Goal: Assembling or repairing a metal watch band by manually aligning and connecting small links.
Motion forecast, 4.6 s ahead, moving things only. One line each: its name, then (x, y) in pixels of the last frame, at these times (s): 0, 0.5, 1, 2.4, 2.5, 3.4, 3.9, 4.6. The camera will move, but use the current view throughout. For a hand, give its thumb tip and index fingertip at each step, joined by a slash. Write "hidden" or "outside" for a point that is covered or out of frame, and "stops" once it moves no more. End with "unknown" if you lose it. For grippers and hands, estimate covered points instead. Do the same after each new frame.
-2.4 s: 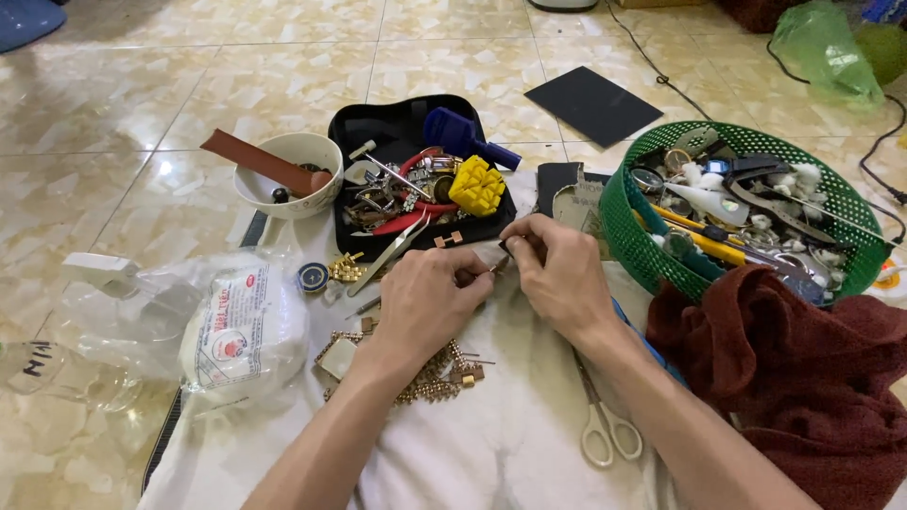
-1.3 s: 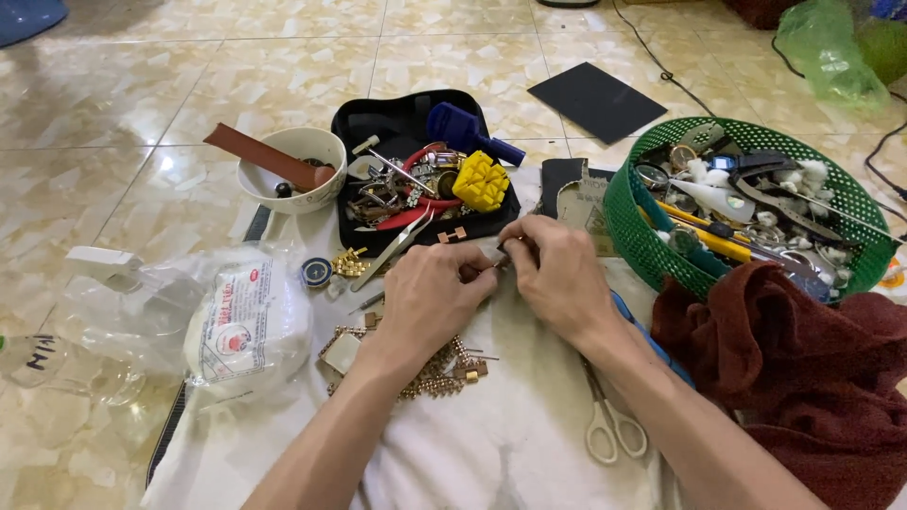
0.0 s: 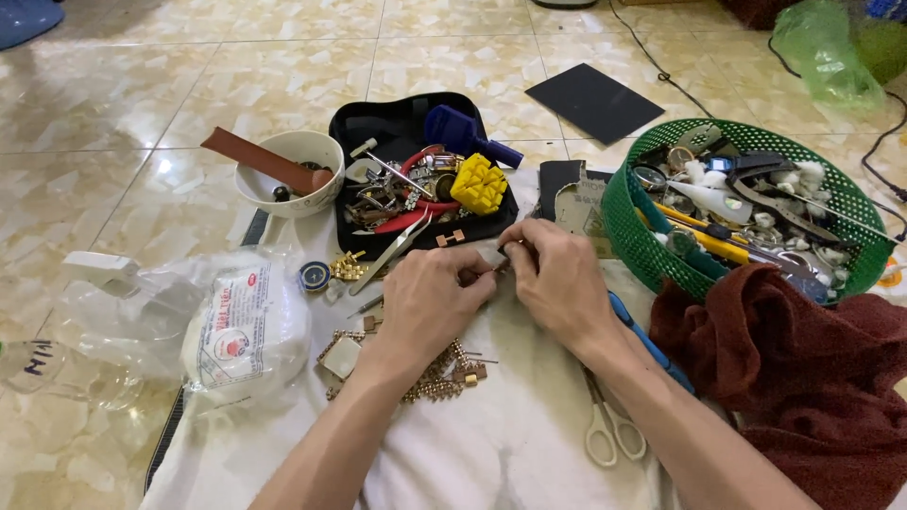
left hand: (490, 276)/(483, 283) (488, 277)/(483, 283) (488, 278)/(483, 283) (483, 265)/(483, 265) (482, 263)/(487, 260) (498, 273)/(488, 269) (493, 275)/(485, 273) (495, 276)/(483, 280)

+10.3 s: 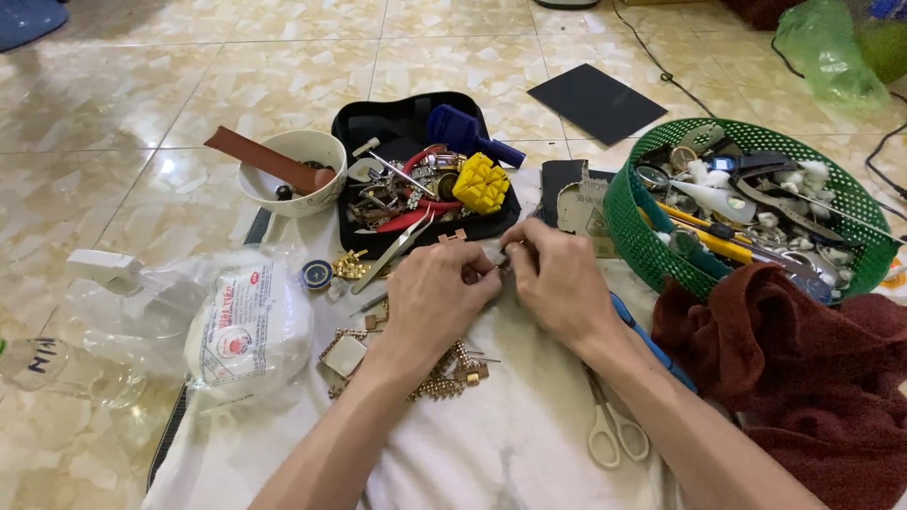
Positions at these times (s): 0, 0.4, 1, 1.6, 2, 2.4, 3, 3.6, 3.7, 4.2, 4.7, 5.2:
left hand: (496, 276)/(486, 280) (500, 276)/(485, 282) (495, 276)/(484, 283) (497, 277)/(486, 283) (497, 276)/(484, 281) (496, 276)/(487, 283) (492, 272)/(484, 271) (469, 248)/(473, 254) (474, 253)/(475, 252) (479, 273)/(474, 247) (493, 277)/(476, 247) (476, 266)/(479, 254)

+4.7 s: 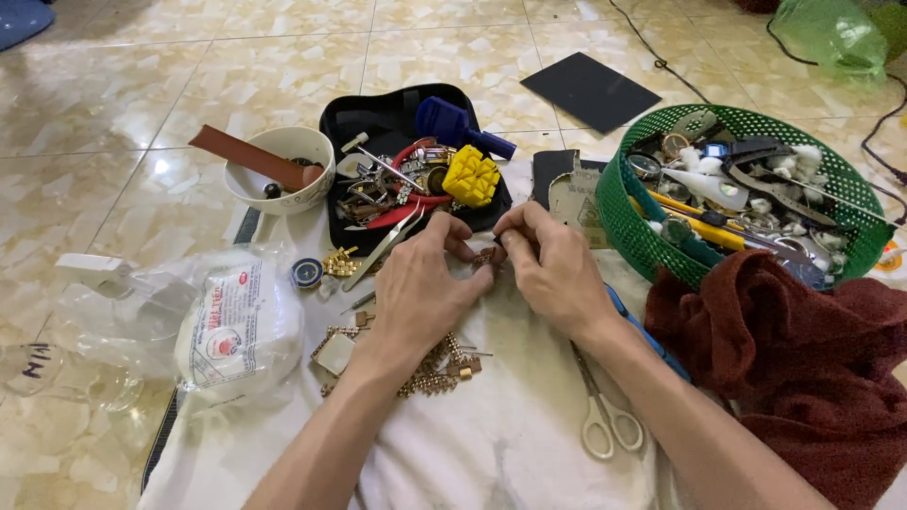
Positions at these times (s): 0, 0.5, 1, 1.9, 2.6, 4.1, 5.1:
left hand: (485, 271)/(468, 242) (468, 261)/(471, 249) (446, 222)/(452, 246) (489, 274)/(472, 252) (498, 273)/(486, 238) (489, 279)/(489, 244) (490, 280)/(487, 244)
right hand: (515, 237)/(497, 236) (514, 239)/(495, 239) (512, 241)/(493, 239) (512, 243)/(493, 241) (500, 241)/(496, 227) (490, 249)/(510, 243) (492, 245)/(517, 240)

